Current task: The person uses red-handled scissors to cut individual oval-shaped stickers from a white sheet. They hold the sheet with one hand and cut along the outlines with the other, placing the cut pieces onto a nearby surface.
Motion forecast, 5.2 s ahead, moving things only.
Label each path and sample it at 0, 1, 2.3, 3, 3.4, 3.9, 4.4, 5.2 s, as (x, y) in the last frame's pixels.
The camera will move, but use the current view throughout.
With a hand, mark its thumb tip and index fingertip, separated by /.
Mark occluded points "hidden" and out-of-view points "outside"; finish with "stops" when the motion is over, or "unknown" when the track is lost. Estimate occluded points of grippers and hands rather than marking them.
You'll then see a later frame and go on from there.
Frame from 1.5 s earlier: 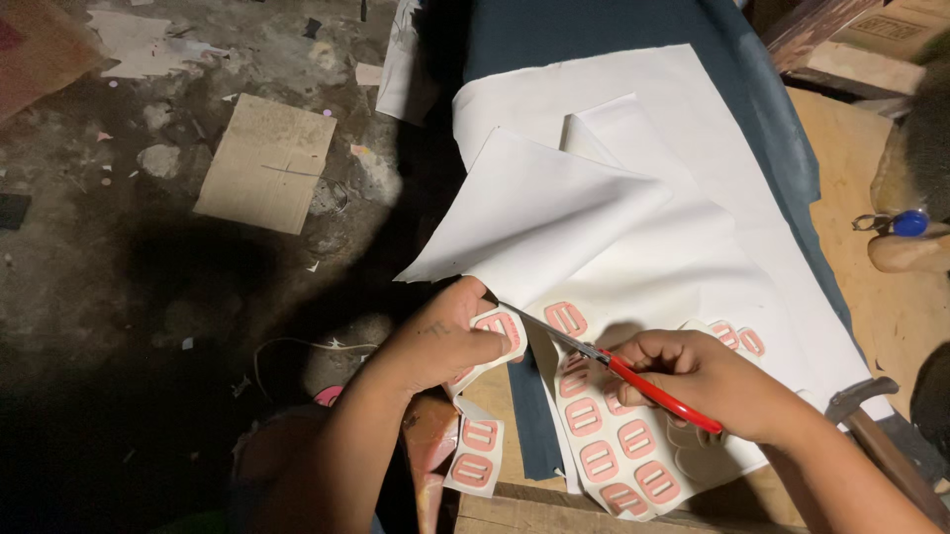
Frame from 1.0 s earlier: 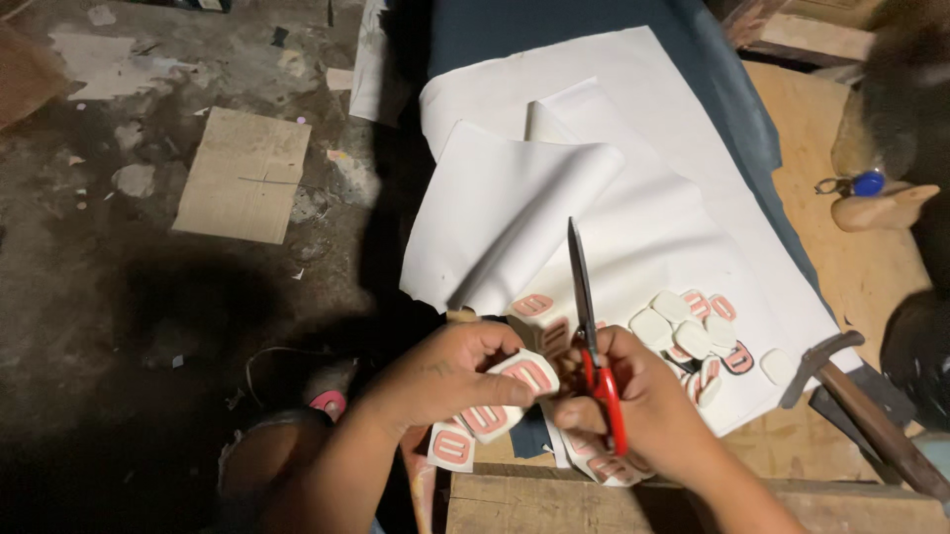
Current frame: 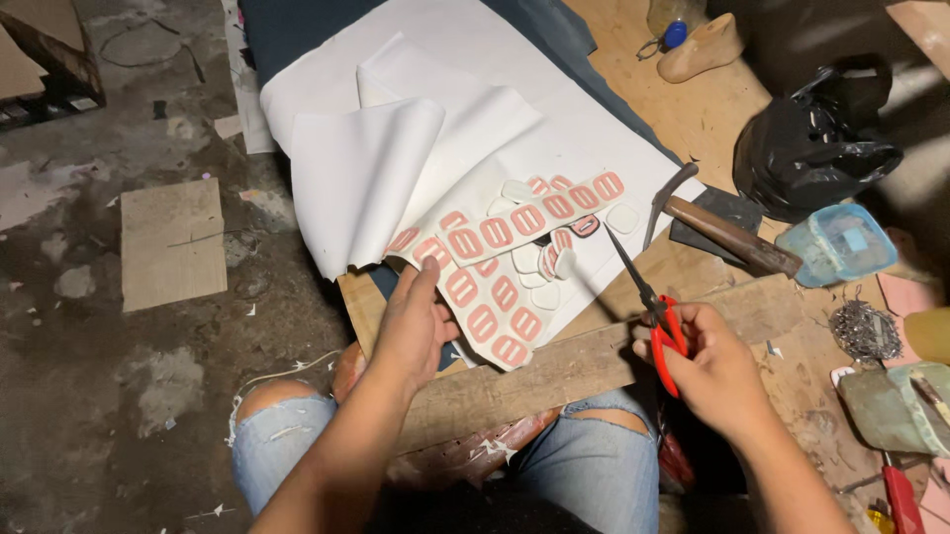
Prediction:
red-handled scissors: (658, 311) (568, 413) (561, 397) (550, 381) (550, 382) (549, 383) (553, 381) (530, 357)
white sheet printed with stickers: (430, 178) (442, 188) (440, 187) (424, 179) (444, 151) (444, 151) (419, 193) (405, 205)
long strip of pink stickers: (522, 223) (522, 223) (522, 223) (522, 223) (522, 244) (530, 196) (523, 205) (523, 205)
long strip of pink stickers: (462, 289) (449, 313) (453, 325) (454, 326) (464, 329) (464, 329) (450, 322) (453, 332)
left hand: (433, 266)/(450, 257) (495, 350)/(502, 314) (475, 342)/(490, 326) (493, 354)/(488, 369) (462, 301)/(443, 256) (419, 182)/(407, 145) (450, 328)/(462, 315) (462, 334)/(468, 324)
right hand: (650, 347)/(657, 319) (576, 440)/(573, 445) (567, 416)/(577, 435) (556, 401)/(569, 417) (558, 402)/(565, 418) (556, 404)/(561, 419) (560, 398)/(577, 418) (537, 372)/(557, 392)

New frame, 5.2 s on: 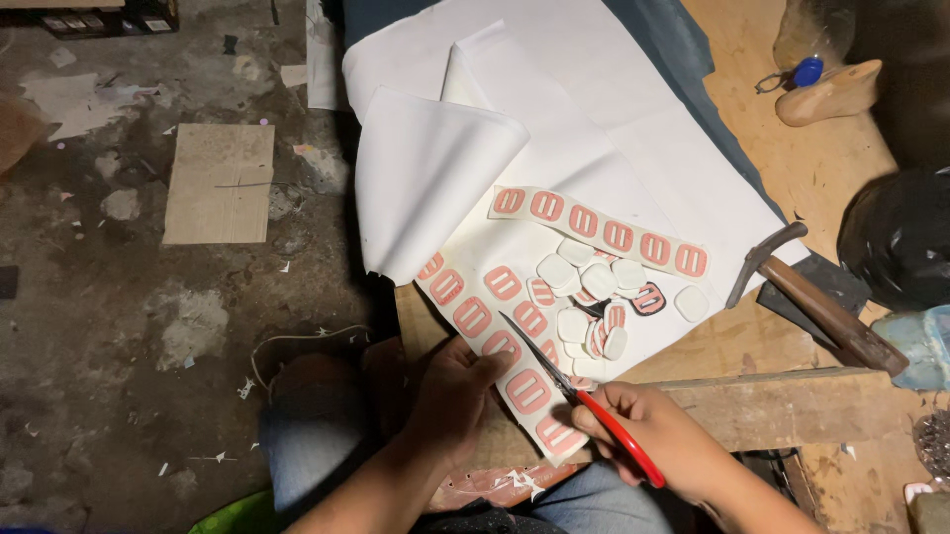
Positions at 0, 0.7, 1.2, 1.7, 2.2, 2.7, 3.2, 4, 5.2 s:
red-handled scissors: (573, 393) (560, 367) (547, 355) (547, 354) (530, 333) (523, 327) (520, 327) (548, 309) (510, 289)
white sheet printed with stickers: (490, 215) (480, 199) (473, 192) (466, 188) (464, 181) (460, 181) (461, 183) (468, 171) (471, 176)
long strip of pink stickers: (505, 356) (491, 339) (495, 347) (493, 353) (498, 354) (501, 361) (502, 364) (480, 355) (445, 340)
left hand: (506, 353)/(514, 343) (490, 326)/(490, 301) (476, 312)/(465, 274) (453, 292)/(450, 264) (459, 292)/(450, 263) (454, 287)/(461, 272) (440, 291)/(429, 275) (425, 273)/(398, 261) (418, 282)/(410, 229)
right hand: (579, 411)/(594, 436) (565, 387)/(576, 405) (542, 372)/(560, 394) (549, 370)/(573, 395) (529, 346)/(549, 371) (522, 338)/(534, 365) (514, 340)/(529, 364) (551, 323)/(546, 340) (514, 302)/(504, 314)

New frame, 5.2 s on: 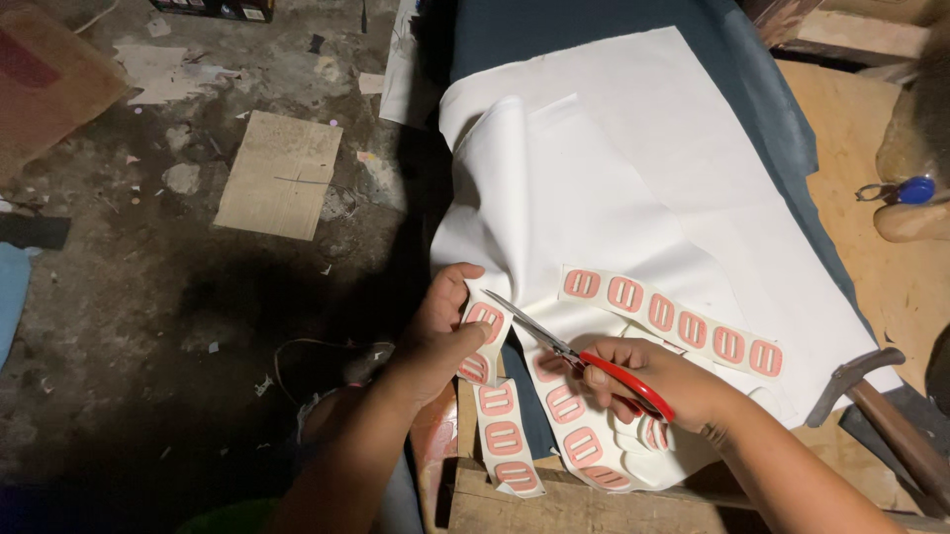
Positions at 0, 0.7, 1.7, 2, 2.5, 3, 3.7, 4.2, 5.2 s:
red-handled scissors: (576, 356) (580, 355) (582, 366) (580, 364) (561, 340) (908, 291) (700, 423) (676, 328) outside
white sheet printed with stickers: (564, 237) (558, 241) (557, 247) (554, 250) (549, 242) (553, 232) (566, 245) (553, 247) (574, 270)
long strip of pink stickers: (496, 393) (496, 399) (495, 409) (492, 411) (493, 407) (642, 285) (676, 285) stops
short strip of pink stickers: hidden hidden hidden hidden hidden (555, 399) (561, 408) (560, 395) (609, 417)
pile of cut oval stickers: (647, 427) (647, 427) (647, 427) (647, 427) (647, 427) (647, 427) (647, 427) (646, 359) (683, 380)
left hand: (483, 330)/(484, 273) (489, 344)/(495, 287) (481, 375)/(503, 309) (481, 376)/(507, 318) (497, 379)/(501, 305) (460, 322)/(420, 275) (551, 353)/(550, 329) (554, 356)/(555, 335) (640, 463)/(615, 397)
right hand: (580, 372)/(563, 379) (590, 377)/(591, 382) (592, 400)/(606, 394) (587, 390)/(599, 388) (542, 384)/(557, 364) (821, 301)/(850, 300) (693, 466)/(707, 444) (668, 362)/(673, 336) outside

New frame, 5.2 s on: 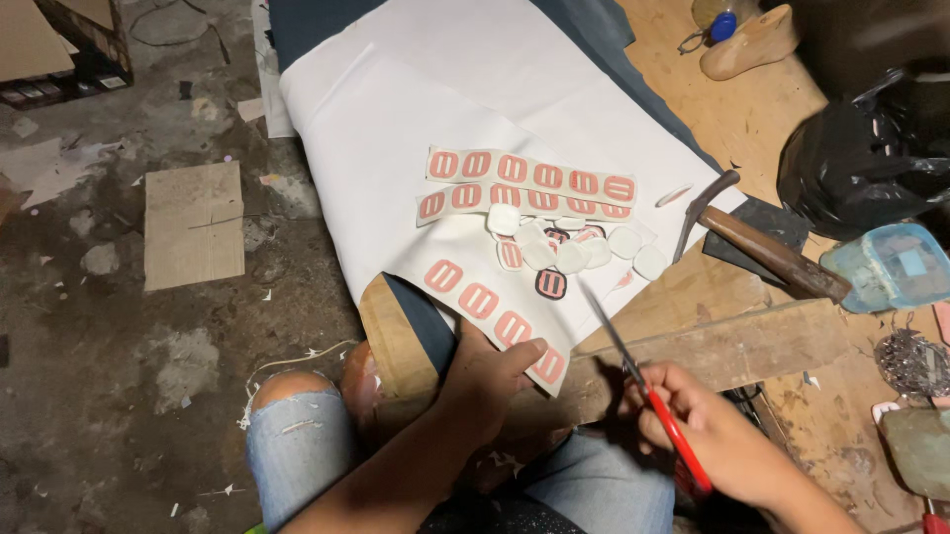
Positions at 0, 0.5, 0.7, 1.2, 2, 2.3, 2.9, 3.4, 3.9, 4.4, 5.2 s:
red-handled scissors: (643, 386) (644, 448) (608, 425) (595, 415) (584, 399) (580, 392) (558, 377) (549, 360) (542, 361) (524, 346) (511, 328)
white sheet printed with stickers: (423, 200) (418, 214) (415, 218) (412, 227) (414, 225) (416, 228) (413, 234) (413, 237) (414, 234) (419, 235) (420, 229)
short strip of pink stickers: (496, 316) (470, 321) (471, 323) (471, 326) (476, 334) (477, 336) (478, 348) (485, 352) (484, 352) (482, 353) (470, 374)
left hand: (534, 345)/(509, 300) (507, 358)/(517, 322) (511, 358)/(519, 325) (507, 361)/(517, 327) (507, 358)/(513, 331) (506, 358)/(514, 342) (483, 341)/(490, 319) (472, 329)/(472, 310) (448, 316)/(449, 298) (448, 319)/(436, 301) (427, 323)/(393, 281)
right hand: (638, 419)/(631, 390) (660, 474)/(666, 491) (623, 445)/(633, 468) (609, 439)/(612, 452) (599, 426)/(613, 446) (596, 413)/(605, 432) (574, 392)/(584, 417) (570, 379)/(581, 399) (559, 380)/(578, 402) (542, 367)/(561, 385) (536, 328)/(545, 362)

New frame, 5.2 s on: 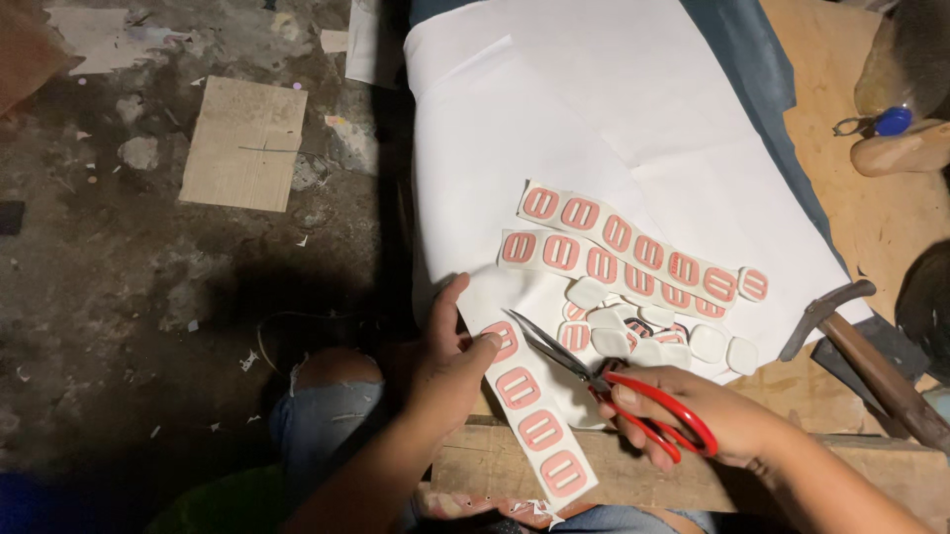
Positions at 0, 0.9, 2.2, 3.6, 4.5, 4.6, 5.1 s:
red-handled scissors: (598, 381) (568, 341) (795, 255) outside stops
white sheet printed with stickers: (512, 237) (511, 217) (538, 225) (538, 225) (538, 225) (538, 225) (531, 241)
long strip of pink stickers: (616, 271) (616, 271) (616, 271) (616, 271) (513, 252) (521, 249) (752, 240)
long strip of pink stickers: (631, 242) (631, 242) (631, 242) (631, 242) (574, 220) (583, 211) (818, 228)
short strip of pink stickers: (530, 409) (463, 428) (607, 257) (594, 264) (588, 269) (600, 260) (805, 258)
left hand: (494, 339)/(464, 281) (476, 360)/(490, 289) (483, 357)/(443, 298) (505, 359)/(472, 298) (505, 360)/(471, 299) (506, 361)/(472, 299) (491, 338)/(457, 292)
right hand: (617, 385)/(610, 419) (595, 367)/(604, 373) (669, 249)/(685, 253) (607, 291)/(626, 249) (598, 307)/(617, 233) (606, 295)/(632, 222) (782, 283)/(870, 248)

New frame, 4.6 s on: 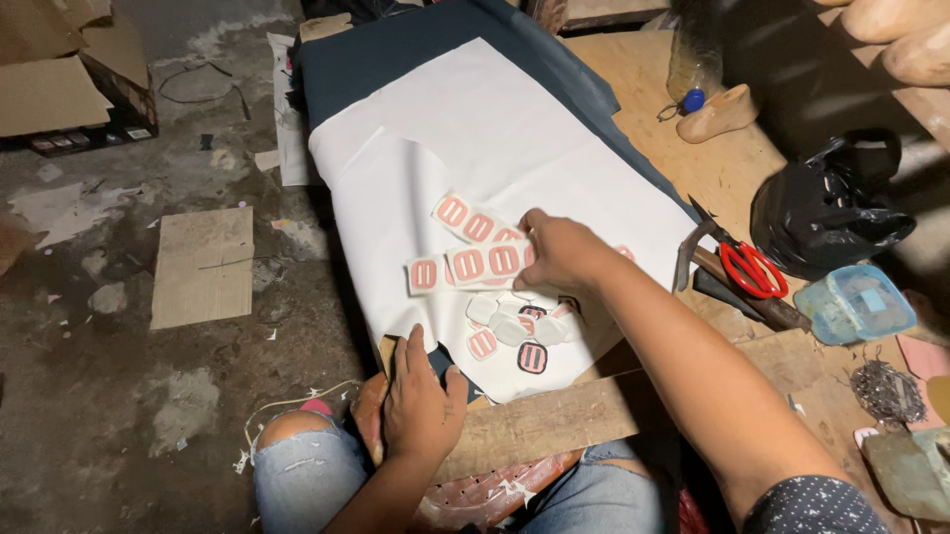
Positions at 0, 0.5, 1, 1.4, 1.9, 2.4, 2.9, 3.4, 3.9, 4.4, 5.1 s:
white sheet printed with stickers: (442, 249) (442, 262) (444, 261) (456, 249) (453, 217) (496, 166) (505, 121) (405, 145) (401, 206) (449, 515) (370, 470)
long strip of pink stickers: (441, 273) (625, 214) (640, 228) stops
long strip of pink stickers: (479, 228) (662, 189) (675, 207) stops
short strip of pink stickers: (500, 261) (658, 213) (700, 243) stops
pile of cut oval stickers: (517, 322) (517, 322) (517, 322) (518, 282) (559, 243) (531, 250) stops
left hand: (454, 369)/(412, 326) (434, 352)/(400, 325) (402, 314)/(426, 309) (448, 259)/(465, 255) (506, 202)/(496, 247) (519, 160)/(518, 180) (490, 123)/(487, 98) (309, 169)/(336, 123) (304, 172)/(346, 168) outside/(452, 508) (322, 413)/(348, 399)
right hand: (521, 290)/(526, 227) (658, 240)/(706, 192) (619, 302)/(608, 268) (625, 279)/(627, 244) (591, 284)/(595, 251) (579, 299)/(585, 274) (584, 300)/(590, 281) (572, 277)/(576, 261) (579, 220)/(534, 194) (675, 459)/(601, 377) (440, 437)/(403, 375)

